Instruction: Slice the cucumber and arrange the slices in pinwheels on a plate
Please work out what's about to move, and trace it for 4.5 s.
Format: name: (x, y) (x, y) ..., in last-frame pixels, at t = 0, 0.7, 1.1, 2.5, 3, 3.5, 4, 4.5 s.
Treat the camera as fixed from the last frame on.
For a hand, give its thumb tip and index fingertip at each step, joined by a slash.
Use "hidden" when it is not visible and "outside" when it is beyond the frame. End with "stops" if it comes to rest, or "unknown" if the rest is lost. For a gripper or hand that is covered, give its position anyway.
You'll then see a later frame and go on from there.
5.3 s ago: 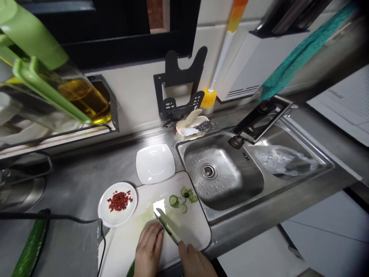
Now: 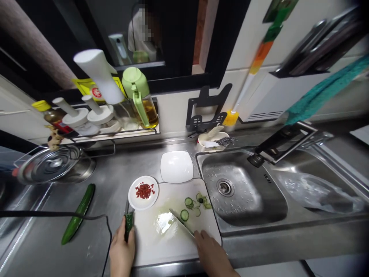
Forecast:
kitchen knife with black handle: (184, 225) (193, 229) (194, 225) hidden hidden (183, 234) (175, 233) (173, 232)
cucumber with a cut end: (128, 229) (128, 229) (126, 242) stops
thin cucumber slice: hidden (194, 229) (192, 227) (184, 214) stops
left hand: (131, 229)/(124, 216) (133, 226)/(122, 216) (193, 232)/(189, 229) (178, 212)/(180, 214) (160, 214)/(162, 213) (157, 220)/(159, 222) (157, 218)/(159, 218) (157, 218)/(160, 218)
right hand: (206, 244)/(195, 235) (214, 244)/(201, 231) (210, 238)/(199, 229) unknown

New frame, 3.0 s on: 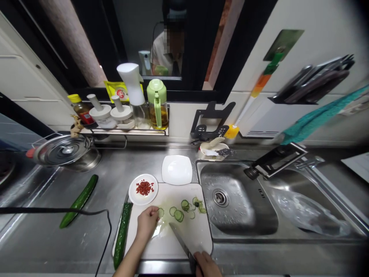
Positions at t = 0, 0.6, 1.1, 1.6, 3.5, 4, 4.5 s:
kitchen knife with black handle: hidden (176, 234) (169, 231) (167, 230) hidden (179, 242) (179, 243)
thin cucumber slice: (161, 212) (159, 216) (159, 216) (159, 216) hidden (146, 213) (146, 213)
left hand: (157, 211)/(159, 211) (153, 216)/(155, 218) (153, 215)/(156, 215) (153, 215)/(156, 215) (145, 213)/(147, 211) (169, 214)/(171, 209) (169, 214)/(171, 215)

